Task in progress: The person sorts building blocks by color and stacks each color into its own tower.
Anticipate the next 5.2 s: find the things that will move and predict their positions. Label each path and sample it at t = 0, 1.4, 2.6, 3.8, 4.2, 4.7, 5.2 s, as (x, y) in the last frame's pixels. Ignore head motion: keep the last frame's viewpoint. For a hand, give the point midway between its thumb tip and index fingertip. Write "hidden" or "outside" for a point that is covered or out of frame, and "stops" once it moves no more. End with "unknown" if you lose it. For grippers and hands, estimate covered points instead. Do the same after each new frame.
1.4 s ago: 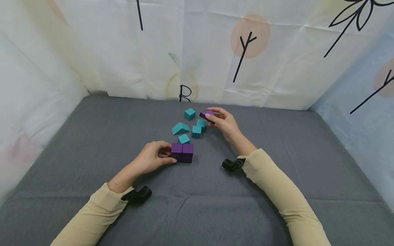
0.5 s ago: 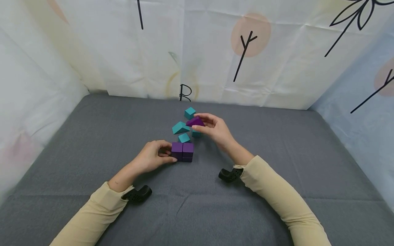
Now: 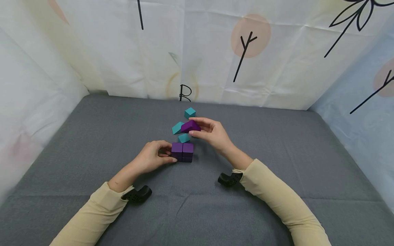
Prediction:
purple triangular block: (190, 126) (182, 142) stops
left hand: (174, 155) (174, 155) (174, 155) (171, 141) (175, 139) (177, 139) (178, 137)
right hand: (188, 126) (180, 143) (181, 142) (189, 135) (186, 136) stops

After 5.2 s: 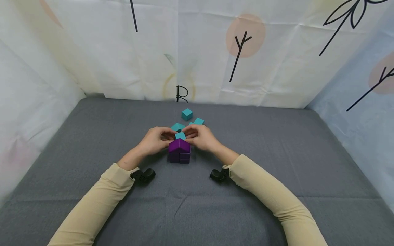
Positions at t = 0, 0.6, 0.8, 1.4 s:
teal cube: (180, 136) (181, 130) (182, 128) (187, 122)
left hand: (175, 138) (177, 131) (178, 129) (182, 123)
right hand: (182, 137) (182, 130) (183, 127) (188, 122)

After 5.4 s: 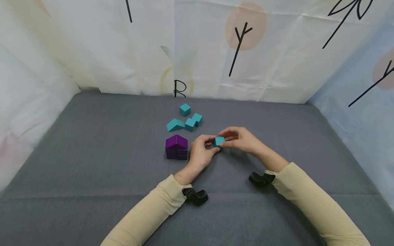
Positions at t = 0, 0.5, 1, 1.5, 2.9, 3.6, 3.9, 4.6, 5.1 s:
teal cube: (198, 119) (198, 119) (198, 119) (198, 119) (203, 123) (212, 121) (216, 123) (224, 129) (228, 135)
right hand: (219, 139) (213, 126) (207, 121) (200, 116) (202, 121) (213, 120) (215, 120) (224, 128) (228, 135)

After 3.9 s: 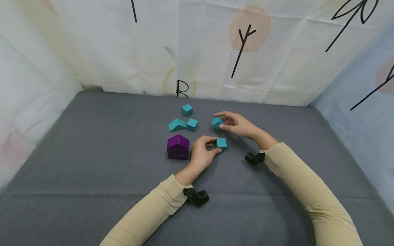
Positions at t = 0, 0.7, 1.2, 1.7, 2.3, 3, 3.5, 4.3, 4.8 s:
teal cube: (217, 124) (226, 130) (230, 136) (231, 142) stops
left hand: (220, 144) (220, 144) (220, 144) (219, 144) (220, 143) (220, 144) (221, 144) (223, 141) (212, 127)
right hand: (217, 121) (225, 129) (230, 136) (231, 142) stops

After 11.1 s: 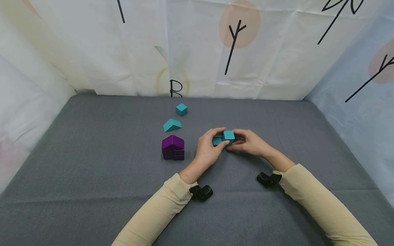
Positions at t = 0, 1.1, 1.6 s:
left hand: (227, 135) (224, 120) unknown

